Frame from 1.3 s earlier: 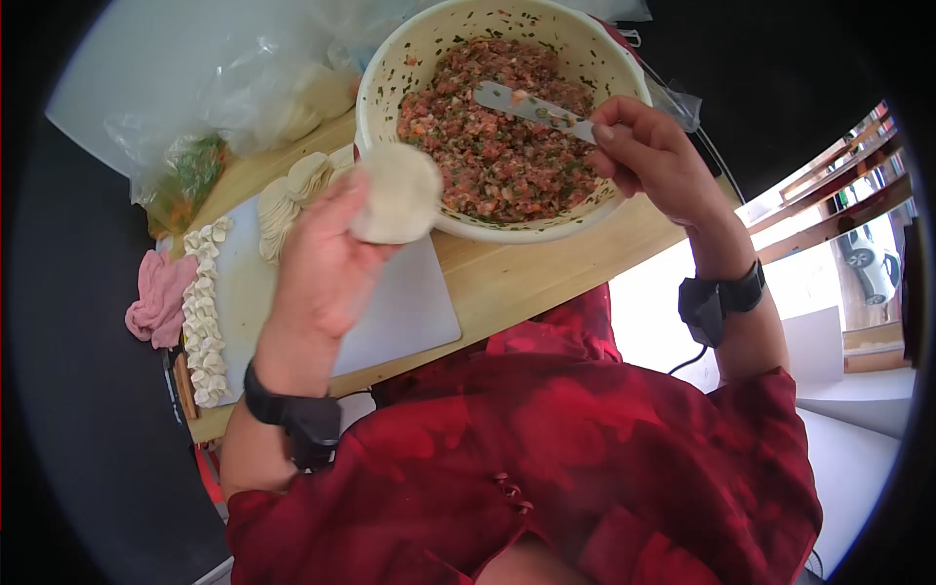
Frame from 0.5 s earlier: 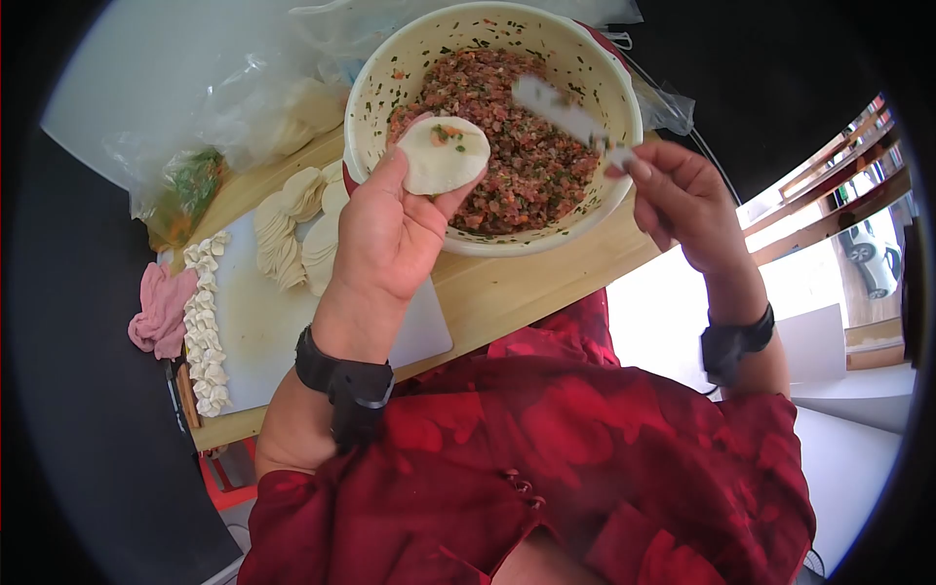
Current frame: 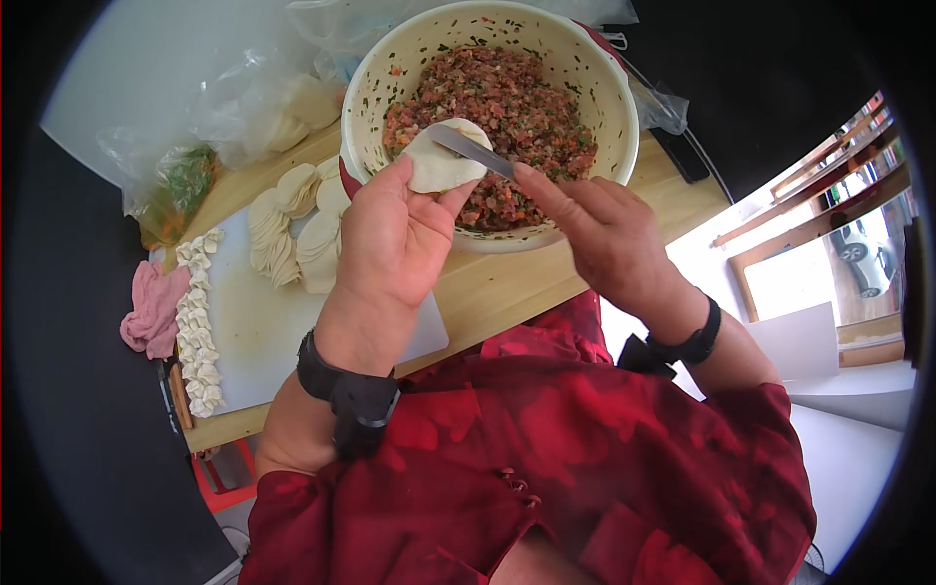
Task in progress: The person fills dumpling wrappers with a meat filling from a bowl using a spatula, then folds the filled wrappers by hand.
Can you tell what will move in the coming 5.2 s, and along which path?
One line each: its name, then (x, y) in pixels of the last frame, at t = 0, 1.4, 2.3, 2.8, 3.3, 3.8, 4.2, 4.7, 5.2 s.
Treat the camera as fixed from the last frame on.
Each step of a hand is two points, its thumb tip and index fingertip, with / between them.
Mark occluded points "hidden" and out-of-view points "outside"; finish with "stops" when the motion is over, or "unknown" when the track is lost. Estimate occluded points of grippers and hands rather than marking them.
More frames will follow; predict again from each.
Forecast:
metal spatula: (480, 154) (534, 216) (582, 160) (583, 165) (566, 174) (513, 188) (525, 171) (527, 149) (536, 133)
dumpling wrapper: (446, 156) (387, 236) (412, 253) (416, 246) (466, 212) (478, 180) (473, 177) (466, 174) (459, 171)
left hand: (401, 152)/(424, 124) (345, 232)/(373, 211) (369, 236)/(400, 212) (372, 230)/(407, 206) (422, 194)/(451, 174) (438, 168)/(461, 147) unknown
right hand: (572, 222)/(530, 169) (581, 219)/(559, 223) (636, 172)/(607, 168) (634, 178)/(609, 173) (619, 190)/(590, 180) (608, 237)/(573, 199) (599, 210)/(580, 180) (594, 190)/(577, 157) (595, 173)/(581, 144)

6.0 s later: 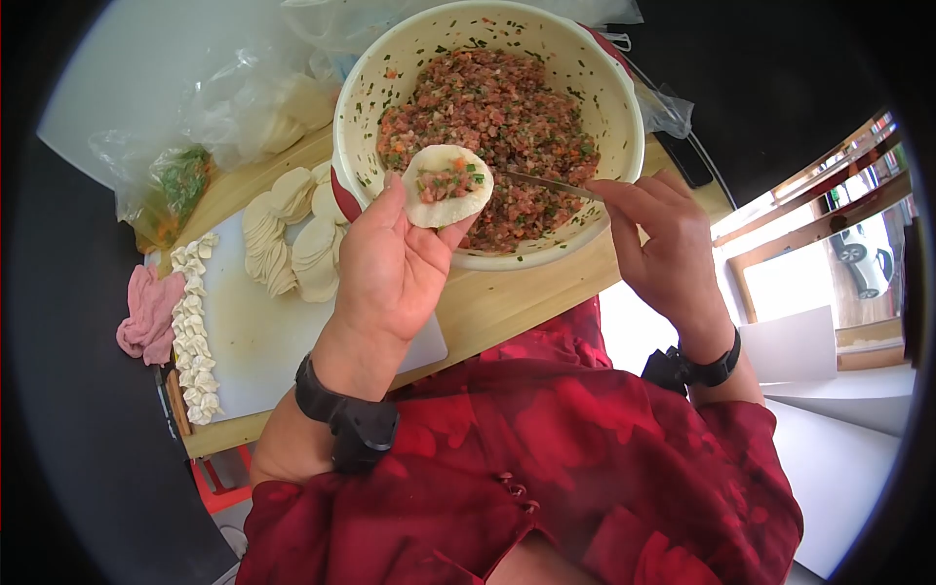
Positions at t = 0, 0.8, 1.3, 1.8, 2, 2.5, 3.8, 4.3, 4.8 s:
metal spatula: (548, 184) (604, 206) (637, 221) (637, 221) (637, 221) (637, 221) (550, 194) (558, 193) (561, 192)
dumpling wrapper: (446, 186) (466, 201) (470, 214) (459, 227) (450, 231) (421, 217) (208, 259) (206, 261) (234, 306)
left hand: (391, 176)/(417, 148) (441, 191)/(478, 171) (439, 209)/(458, 192) (436, 232)/(436, 203) (428, 233)/(434, 208) (417, 204)/(413, 202) (202, 264)/(199, 258) (208, 266)/(204, 254) (228, 312)/(227, 299)
right hand: (622, 207)/(602, 189) (504, 199)/(512, 189) (486, 218)/(499, 209) (482, 232)/(491, 218) (475, 231)/(477, 220) (440, 208)/(434, 211) (546, 219)/(551, 204) (568, 223)/(566, 200) (580, 209)/(583, 193)

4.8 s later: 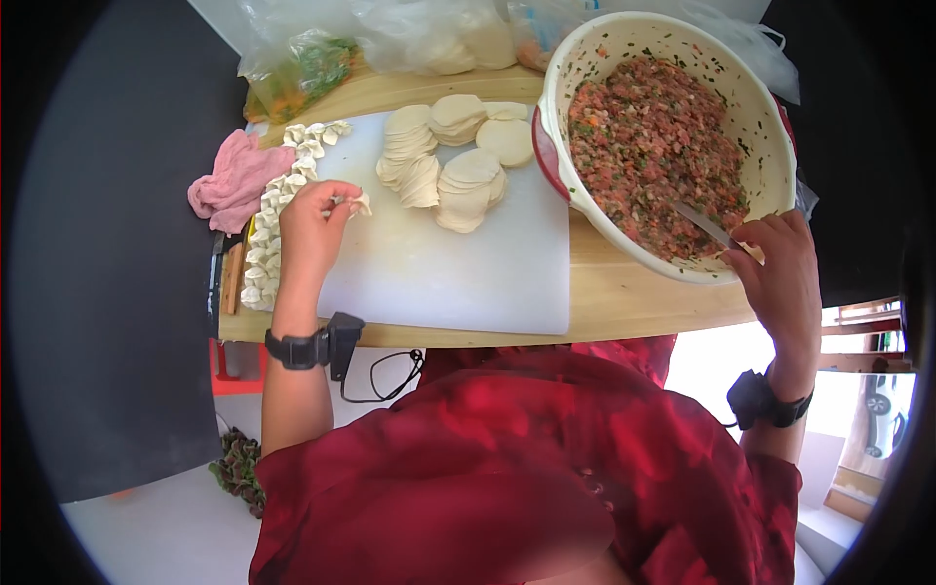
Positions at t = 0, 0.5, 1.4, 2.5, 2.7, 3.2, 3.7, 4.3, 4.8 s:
metal spatula: (712, 230) (708, 216) (719, 211) (587, 247) (585, 246) (581, 241) (561, 219) stops
dumpling wrapper: (358, 203) (400, 241) (372, 245) (360, 247) stops
left hand: (348, 207)/(352, 193) (391, 246)/(398, 232) (371, 250)/(366, 227) (202, 168)/(200, 164) (244, 187)/(241, 163) (233, 217)/(235, 199) (234, 267)/(242, 256) (243, 242)/(248, 250) (249, 240)/(244, 249)
right hand: (740, 253)/(747, 241) (746, 231)/(743, 224) (752, 245)/(745, 239) (576, 282)/(572, 279) (573, 277)/(561, 262) (572, 276)/(562, 272) (553, 254)/(550, 262) (561, 252)/(551, 247) (562, 258)/(553, 253)

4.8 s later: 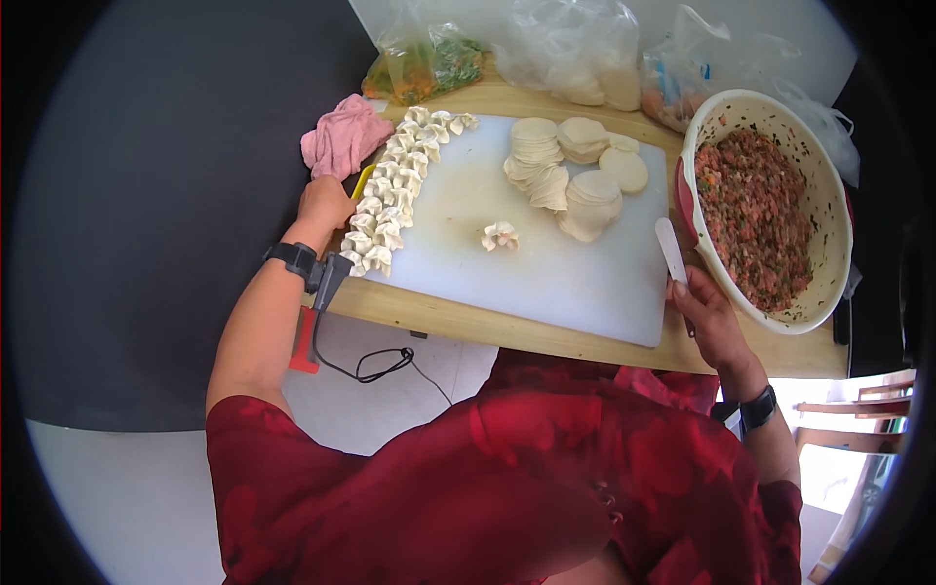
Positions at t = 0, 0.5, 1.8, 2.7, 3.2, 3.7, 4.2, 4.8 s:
metal spatula: (673, 253) (677, 260) (666, 245) (694, 301) (745, 303) (748, 299) (768, 276) (767, 286)
dumpling wrapper: (499, 235) (499, 235) (499, 235) (487, 230) (456, 165) (454, 151) (452, 139) (452, 139)
left hand: (348, 203)/(339, 210) (355, 197)/(348, 197) (362, 200)/(352, 200) (486, 239)/(497, 218) (449, 169)/(457, 159) (454, 140)/(461, 137) (515, 185)/(515, 146) (503, 180)/(526, 155)
right hand: (677, 288)/(665, 284) (681, 293)/(669, 291) (669, 273)/(656, 266) (707, 332)/(699, 339) (751, 331)/(748, 337) (752, 327)/(749, 331) (781, 305)/(775, 309) (780, 312)/(777, 319)

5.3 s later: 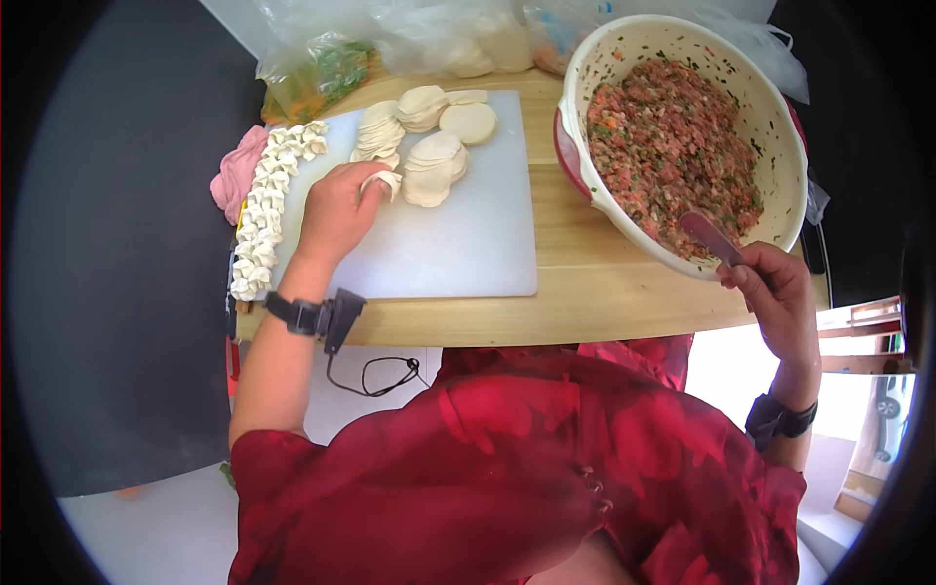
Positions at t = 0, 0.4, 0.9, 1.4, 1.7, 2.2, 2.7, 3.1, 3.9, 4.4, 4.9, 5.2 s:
metal spatula: (712, 240) (730, 226) (566, 211) (581, 178) (581, 201) (713, 218) (681, 220) (693, 238) (683, 237) (674, 248) (734, 265) (714, 230)
dumpling wrapper: (383, 183) (457, 246) (553, 238) (564, 241) (566, 245) (582, 277) (606, 249) (620, 260) (612, 263) (612, 264) (658, 230) (673, 238)
left hand: (371, 187)/(383, 169) (436, 252)/(444, 239) (548, 218)/(552, 210) (557, 235)/(558, 223) (551, 232)/(555, 232) (590, 259)/(596, 262) (601, 224)/(610, 232) (614, 227)/(627, 234) (591, 241)/(611, 246) (589, 241)/(611, 245) (636, 198)/(656, 195) (656, 195)/(679, 198)
right hand: (735, 270)/(729, 277) (753, 257)/(747, 263) (579, 251)/(599, 237) (588, 237)/(576, 223) (589, 264)/(593, 222) (747, 234)/(739, 223) (717, 238)/(706, 231) (720, 247)/(705, 235) (720, 268)/(712, 245) (718, 289)/(707, 261) (731, 282)/(735, 255) (709, 261)/(720, 248)

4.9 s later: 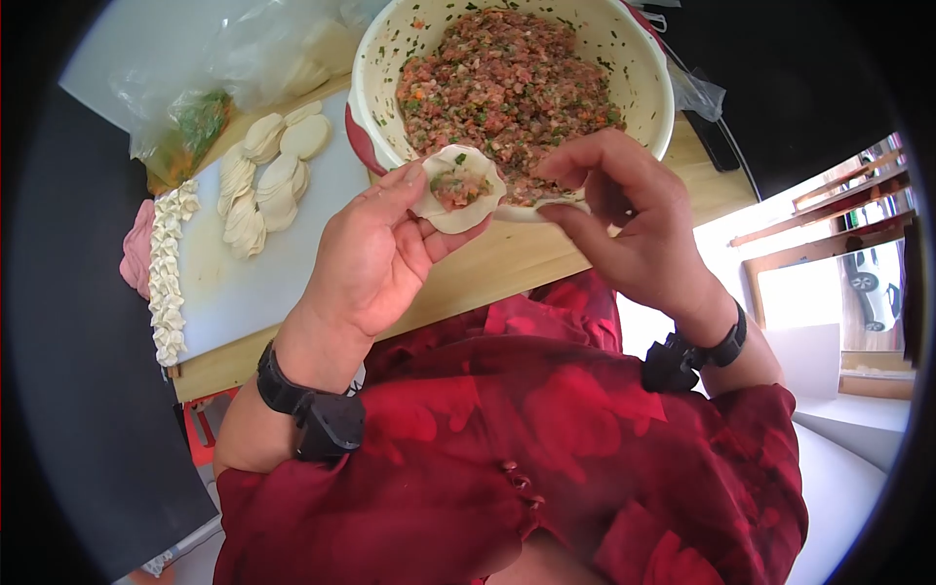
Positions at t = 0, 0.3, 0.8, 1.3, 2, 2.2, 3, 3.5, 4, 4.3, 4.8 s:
metal spatula: (562, 193) (519, 163) (488, 119) (462, 126) (443, 80) (541, 69) (569, 102) (538, 64) (272, 236) (274, 262) (439, 129)
dumpling wrapper: (458, 189) (476, 191) (466, 170) (460, 168) (413, 153) (199, 202) (184, 217) (173, 232) stops
left hand: (415, 166)/(456, 153) (431, 154)/(479, 145) (456, 162)/(472, 139) (446, 168)/(449, 143) (376, 149)/(373, 137) (200, 200)/(197, 193) (182, 203)/(179, 194) (149, 173)/(148, 157) (190, 108)/(181, 77) (199, 120)/(211, 70) (258, 216)/(254, 209)
right hand: (570, 214)/(553, 181) (527, 200)/(533, 181) (497, 163)/(511, 149) (480, 169)/(494, 154) (443, 141)/(424, 123) (514, 126)/(491, 121) (549, 149)/(528, 151) (526, 137)/(517, 142) (256, 341)/(269, 296) (257, 343)/(272, 311) (489, 173)/(457, 203)

